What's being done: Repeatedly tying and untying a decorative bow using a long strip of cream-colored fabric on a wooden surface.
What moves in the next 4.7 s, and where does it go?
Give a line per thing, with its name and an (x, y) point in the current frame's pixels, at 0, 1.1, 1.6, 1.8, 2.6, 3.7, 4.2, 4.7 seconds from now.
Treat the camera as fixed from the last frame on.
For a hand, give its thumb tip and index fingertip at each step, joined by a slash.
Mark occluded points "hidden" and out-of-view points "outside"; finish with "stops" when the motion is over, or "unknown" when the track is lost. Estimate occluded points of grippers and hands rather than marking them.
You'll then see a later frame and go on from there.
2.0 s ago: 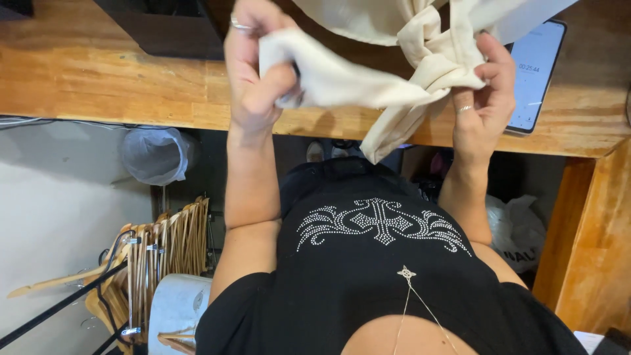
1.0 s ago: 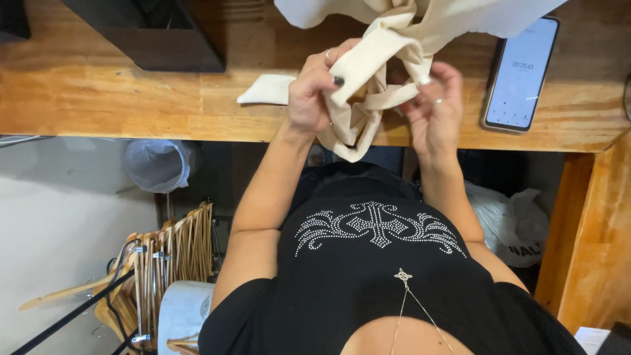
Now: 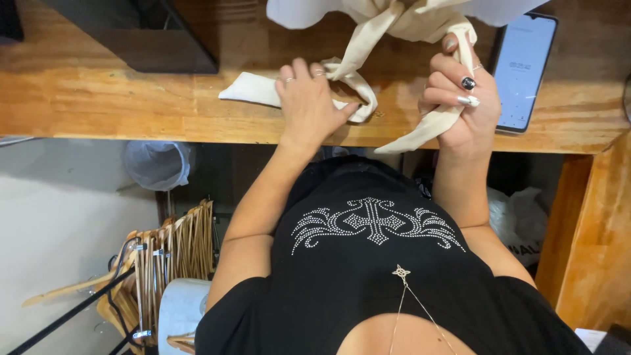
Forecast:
cream fabric garment with tie straps: (404, 25) (380, 67) (376, 85) (387, 71) (402, 77) (399, 68) (390, 76) (401, 70)
left hand: (359, 98)/(315, 76) (355, 81)/(369, 76) (345, 111)/(371, 112) (379, 138)/(351, 101) unknown
right hand: (458, 47)/(455, 49) (388, 140)/(393, 133) (381, 110)/(383, 77) (405, 86)/(405, 98) (407, 117)/(387, 115) (421, 99)/(395, 66) (417, 105)/(432, 74) (420, 87)/(411, 72)

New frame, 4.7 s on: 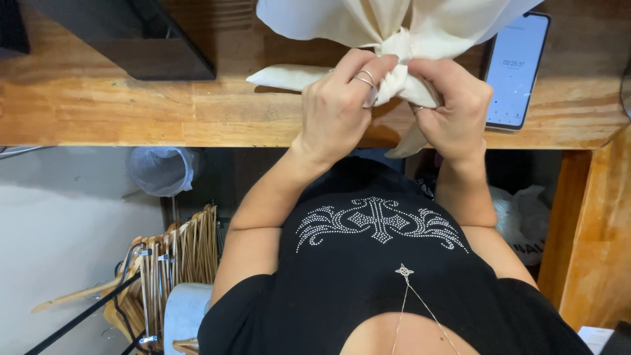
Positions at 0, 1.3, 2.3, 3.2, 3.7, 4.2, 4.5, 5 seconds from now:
cream fabric garment with tie straps: (396, 67) (395, 81) (392, 64) (396, 67) (408, 72) (431, 64) (391, 76) (389, 56)
left hand: (370, 81)/(392, 58) (388, 99)/(398, 56) (344, 60)/(321, 62) (360, 85)/(357, 80) (334, 74)/(325, 86) (222, 51)/(230, 61) (340, 96)/(323, 70) (346, 88)/(343, 81)
right hand: (416, 84)/(407, 69) (395, 105)/(398, 88) (471, 72)/(471, 81) (401, 76)/(420, 51) (460, 73)/(471, 77) (553, 58)/(530, 73) (563, 86)/(567, 69) (513, 57)/(517, 32)

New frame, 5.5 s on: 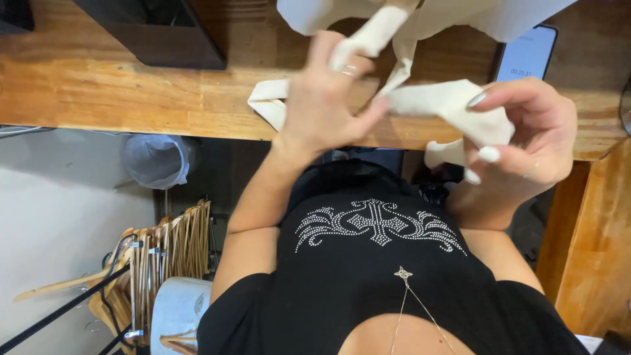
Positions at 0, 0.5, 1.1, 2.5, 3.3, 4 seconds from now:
cream fabric garment with tie straps: (404, 51) (415, 91) (389, 57) (421, 50) (413, 56) (411, 43)
left hand: (382, 100)/(370, 63) (402, 126)/(417, 73) (373, 61)/(412, 19) (432, 116)/(415, 33) (398, 59)/(419, 34) (389, 68)/(390, 75)
right hand: (483, 152)/(479, 108) (479, 132)/(474, 98) (399, 78)/(397, 55) (420, 79)/(424, 54) (436, 103)/(448, 57) (411, 64)/(426, 57)

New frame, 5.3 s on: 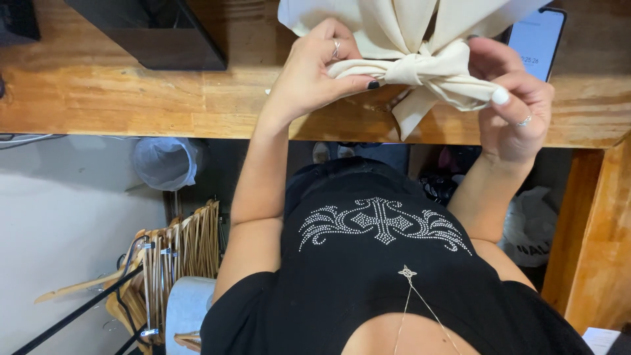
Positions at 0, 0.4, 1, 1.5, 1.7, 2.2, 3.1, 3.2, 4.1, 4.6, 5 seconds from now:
cream fabric garment with tie straps: (409, 67) (405, 51) (400, 34) (400, 39) (411, 42) (434, 58) (416, 41) (412, 44) (388, 22) (369, 38) (400, 35)
left hand: (372, 82)/(357, 74) (361, 86)/(360, 81) (338, 46)/(345, 34) (331, 47)/(334, 24) (325, 48)/(329, 50) (224, 22)/(232, 12) (338, 72)/(337, 70) (343, 62)/(343, 54) (355, 60)/(393, 38) (365, 61)/(395, 59) (358, 46)/(362, 27)
right hand: (494, 95)/(480, 95) (458, 75)/(464, 51) (477, 57)/(486, 38) (455, 48)/(459, 48) (472, 44)/(482, 43) (600, 70)/(595, 68) (564, 80)/(601, 34) (556, 92)/(583, 53) (467, 8)/outside (384, 59)/(403, 66) (419, 61)/(417, 39)

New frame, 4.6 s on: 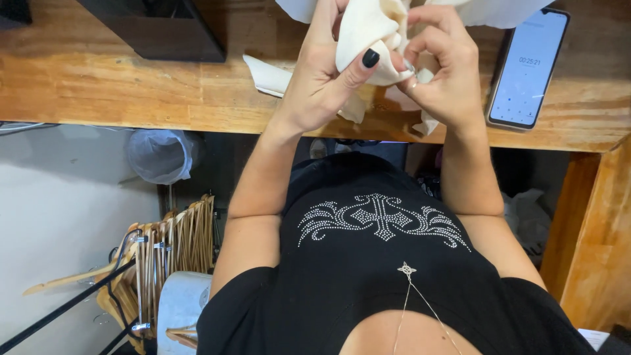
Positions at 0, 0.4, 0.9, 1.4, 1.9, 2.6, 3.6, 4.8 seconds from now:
cream fabric garment with tie straps: (375, 35) (406, 33) (384, 76) (392, 55) (412, 50) (401, 54) (407, 50) (404, 46)
left hand: (372, 57)/(401, 57) (363, 42)/(368, 23) (398, 128)/(415, 130) (372, 31)/(367, 34) (433, 103)/(395, 21) (374, 62)/(394, 45) (395, 97)/(369, 12) (370, 80)/(355, 79)
right hand: (388, 57)/(408, 64) (424, 60)/(422, 37) (413, 77)/(383, 75) (416, 82)/(404, 81) (439, 67)/(437, 38) (420, 63)/(407, 85) (454, 65)/(458, 79) (424, 73)/(442, 30)

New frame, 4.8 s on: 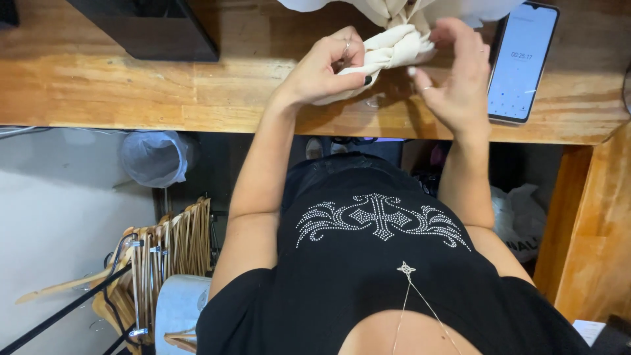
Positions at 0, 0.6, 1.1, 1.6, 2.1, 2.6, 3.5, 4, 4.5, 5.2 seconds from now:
cream fabric garment with tie straps: (398, 44) (442, 51) (399, 61) (392, 62) (408, 51) (427, 71) (387, 40) (395, 62) (397, 48) (385, 56)
left hand: (365, 79)/(350, 78) (314, 50)/(316, 38) (12, 89)/(8, 41) (336, 75)/(324, 57) (335, 78)/(334, 67) (397, 89)/(383, 91) (378, 150)/(408, 116) (332, 25)/(346, 17) (419, 116)/(379, 44) (352, 68)/(378, 50)
right hand: (419, 71)/(435, 27) (496, 60)/(496, 57) (501, 77)/(508, 76) (526, 94)/(542, 96) (550, 133)/(572, 79) (494, 143)/(526, 76) (408, 60)/(400, 69) (402, 76)/(375, 86) (410, 85)/(400, 63) (419, 69)/(397, 83)

